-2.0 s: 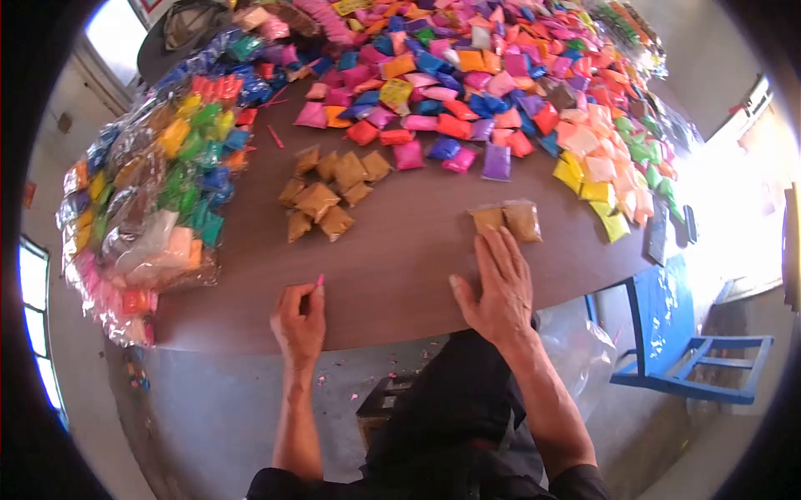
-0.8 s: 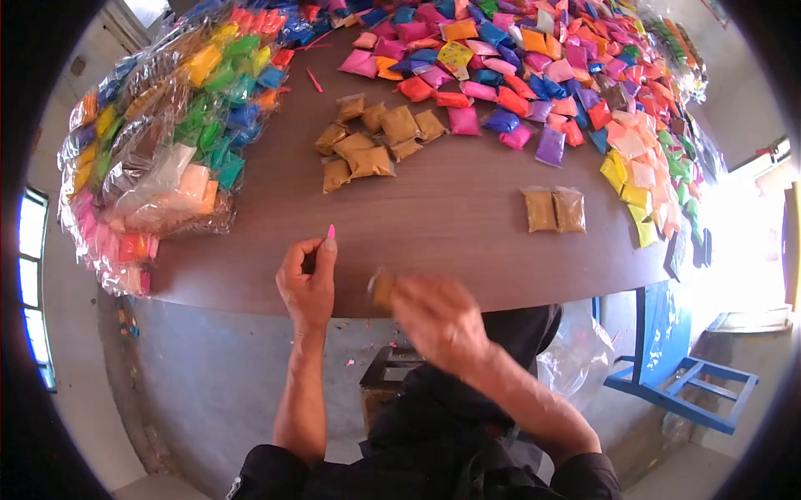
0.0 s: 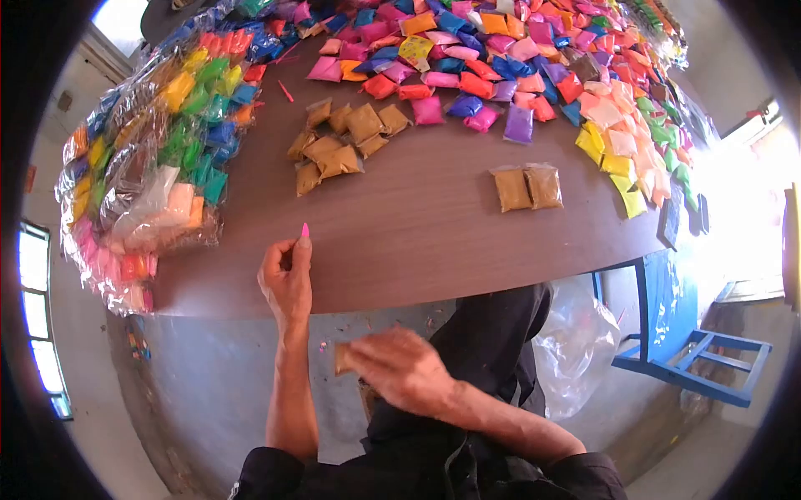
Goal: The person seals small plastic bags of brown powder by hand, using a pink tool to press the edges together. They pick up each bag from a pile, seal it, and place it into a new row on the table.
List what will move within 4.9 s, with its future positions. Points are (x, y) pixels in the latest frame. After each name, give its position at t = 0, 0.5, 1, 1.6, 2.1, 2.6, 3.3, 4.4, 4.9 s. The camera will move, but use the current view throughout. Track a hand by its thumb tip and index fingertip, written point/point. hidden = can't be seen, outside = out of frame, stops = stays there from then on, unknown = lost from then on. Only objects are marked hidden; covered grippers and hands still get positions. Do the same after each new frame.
pink plastic tool: (304, 231) (305, 231) (306, 232) (308, 233) (314, 234) (335, 238) (411, 248) (412, 248) (435, 232)
small bag of brown powder: (345, 357) (415, 258) (423, 248) (425, 242) (427, 246) (432, 248) (433, 246) (433, 248) (442, 250)
left hand: (303, 238)/(302, 246) (303, 236)/(303, 245) (304, 237)/(303, 246) (308, 240)/(305, 246) (310, 242)/(306, 248) (331, 247)/(326, 250) (404, 257)/(400, 255) (402, 252)/(401, 244) (422, 234)/(422, 228)
right hand: (368, 372)/(349, 354) (429, 265)/(421, 256) (441, 251)/(444, 233) (429, 281)/(424, 243) (432, 273)/(427, 251) (433, 267)/(431, 254) (434, 267)/(433, 250) (432, 274)/(429, 257) (431, 276)/(433, 257)

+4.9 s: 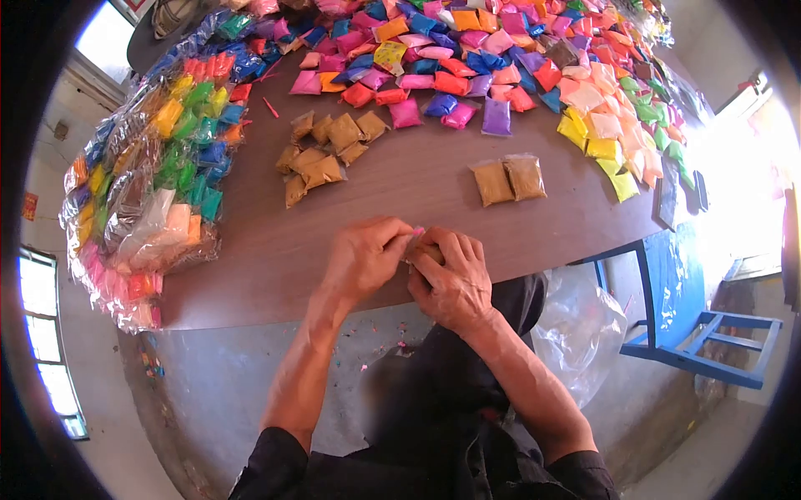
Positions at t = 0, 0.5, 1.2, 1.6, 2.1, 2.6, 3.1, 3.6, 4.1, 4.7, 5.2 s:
pink plastic tool: (417, 231) (421, 232) (401, 253) (390, 254) (346, 273) (308, 290) (346, 291) (407, 263) (406, 244) (383, 258) (379, 259)
small bag of brown powder: (424, 249) (423, 251) (421, 248) (417, 249) (416, 247) (422, 253) (420, 249) (422, 248) (422, 248) (415, 253) (408, 263)
left hand: (404, 235)/(404, 229) (413, 235)/(408, 232) (391, 254)/(389, 251) (385, 260)/(379, 263) (192, 331)/(192, 336) (304, 296)/(301, 293) (339, 299)/(338, 294) (398, 272)/(397, 265) (398, 252)/(396, 248) (377, 268)/(376, 265) (374, 271)/(373, 265)
right hand: (416, 275)/(416, 257) (417, 273)/(416, 257) (419, 271)/(413, 257) (419, 270)/(414, 258) (415, 270)/(413, 248) (444, 271)/(440, 254) (430, 267)/(423, 252) (431, 272)/(422, 253) (431, 270)/(424, 251) (422, 271)/(419, 255) (418, 271)/(417, 257)

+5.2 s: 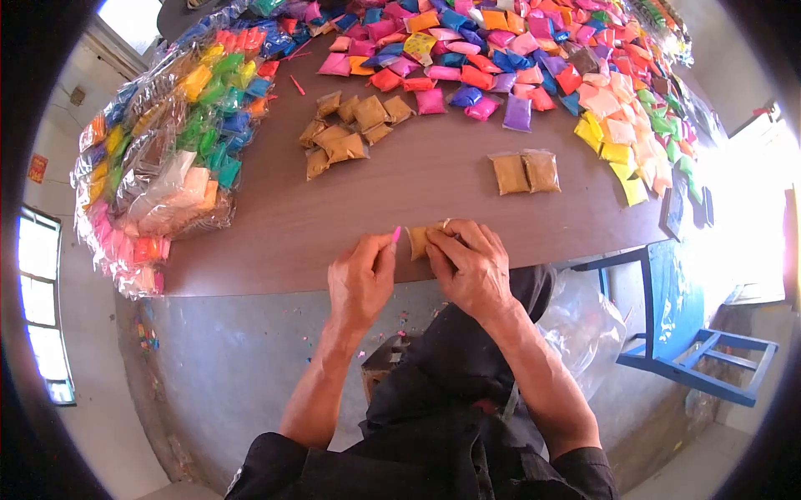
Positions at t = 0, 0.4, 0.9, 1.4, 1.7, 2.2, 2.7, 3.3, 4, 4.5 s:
pink plastic tool: (396, 235) (402, 242) (413, 247) (394, 215) (395, 207) (352, 215) (259, 234) (334, 259) (363, 329) (368, 327)
small bag of brown powder: (424, 241) (422, 239) (423, 239) (427, 258) (447, 252) (450, 199) (430, 212) (404, 289) (384, 325) (384, 343)
left hand: (390, 246)/(389, 241) (395, 252)/(393, 246) (403, 256)/(401, 249) (388, 222)/(385, 219) (388, 214)/(385, 208) (343, 221)/(340, 219) (250, 243)/(253, 244) (326, 270)/(325, 268) (353, 338)/(351, 335) (362, 337)/(362, 336)
right hand: (433, 250)/(433, 236) (434, 247)/(433, 234) (436, 248)/(433, 233) (432, 282)/(435, 252) (447, 271)/(457, 241) (446, 210)/(453, 193) (427, 224)/(431, 211) (414, 275)/(400, 275) (390, 318)/(379, 321) (389, 339)/(389, 338)

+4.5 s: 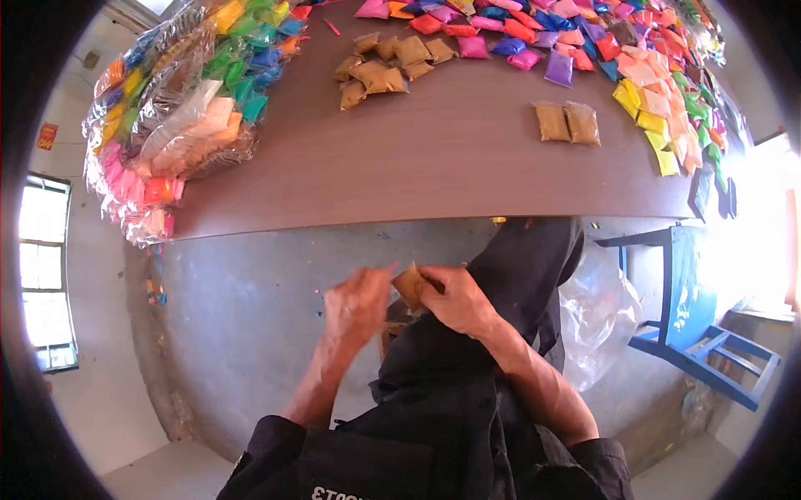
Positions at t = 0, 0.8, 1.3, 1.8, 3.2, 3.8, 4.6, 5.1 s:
pink plastic tool: (394, 267) (392, 262) (387, 262) (388, 262) (412, 273) (416, 271) (397, 258) (335, 156)
small bag of brown powder: (411, 286) (414, 286) (421, 278) (426, 276) (417, 272) (423, 276) (422, 289) (532, 171)
left hand: (387, 279)/(386, 277) (384, 274)/(384, 272) (381, 274)/(379, 271) (384, 275)/(383, 272) (403, 282)/(401, 281) (405, 278)/(402, 278) (389, 268)/(386, 268) (330, 164)/(327, 166)
right hand: (417, 282)/(415, 281) (419, 284)/(414, 274) (423, 280)/(413, 271) (418, 279)/(416, 267) (415, 274)/(415, 265) (421, 278)/(414, 276) (427, 285)/(421, 274) (526, 160)/(547, 154)

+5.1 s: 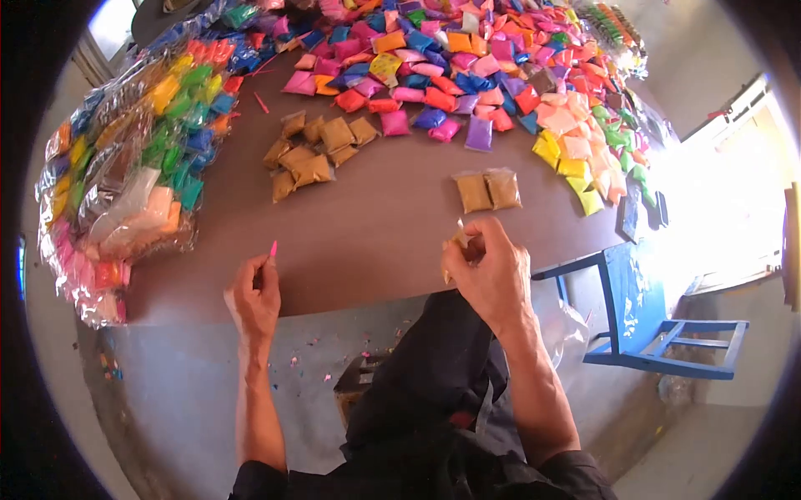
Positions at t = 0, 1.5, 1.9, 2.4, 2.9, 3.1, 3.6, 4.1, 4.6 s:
small bag of brown powder: (457, 249) (472, 187) stops
right hand: (450, 244)/(470, 233) (462, 213)/(470, 184) (456, 229)/(473, 187) (451, 231)/(479, 187) (445, 229)/(470, 185) (446, 227)/(471, 184) (445, 228)/(474, 183) (384, 221)/(376, 198) (322, 184)/(309, 161)

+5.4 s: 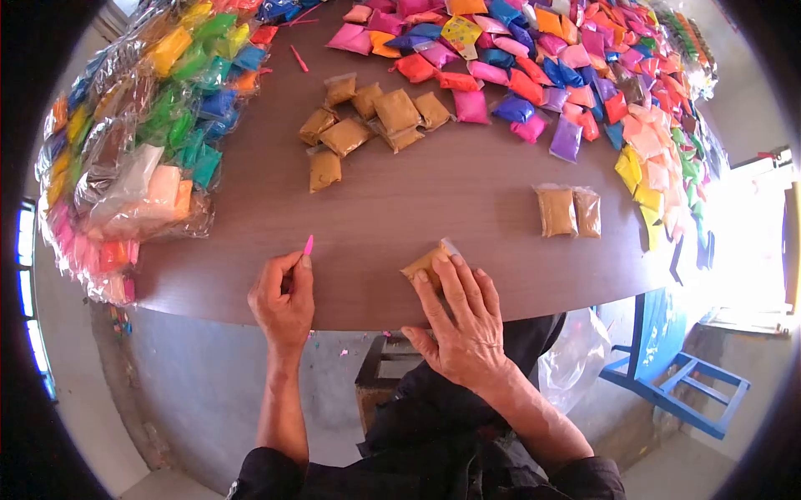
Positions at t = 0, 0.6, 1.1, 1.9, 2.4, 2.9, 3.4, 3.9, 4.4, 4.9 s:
pink plastic tool: (309, 246) (307, 247) (309, 246) (308, 244) (315, 252) (364, 306) (422, 280) (420, 266) (444, 272) (458, 264)
small bag of brown powder: (429, 264) (430, 266) (433, 264) (435, 275) (435, 277) (437, 287) stops
left hand: (303, 257)/(299, 259) (303, 257)/(299, 258) (304, 257)/(300, 258) (304, 254)/(300, 254) (310, 262)/(306, 262) (354, 317)/(349, 313) (409, 286)/(405, 286) (408, 271)/(405, 271) (427, 275)/(427, 273) (441, 266)/(438, 264)
right hand: (406, 329)/(420, 277) (412, 332)/(424, 282) (415, 321)/(429, 274) (421, 327)/(430, 291) (425, 321)/(436, 293) (435, 319)/(439, 301) (444, 320)/(441, 306) stops

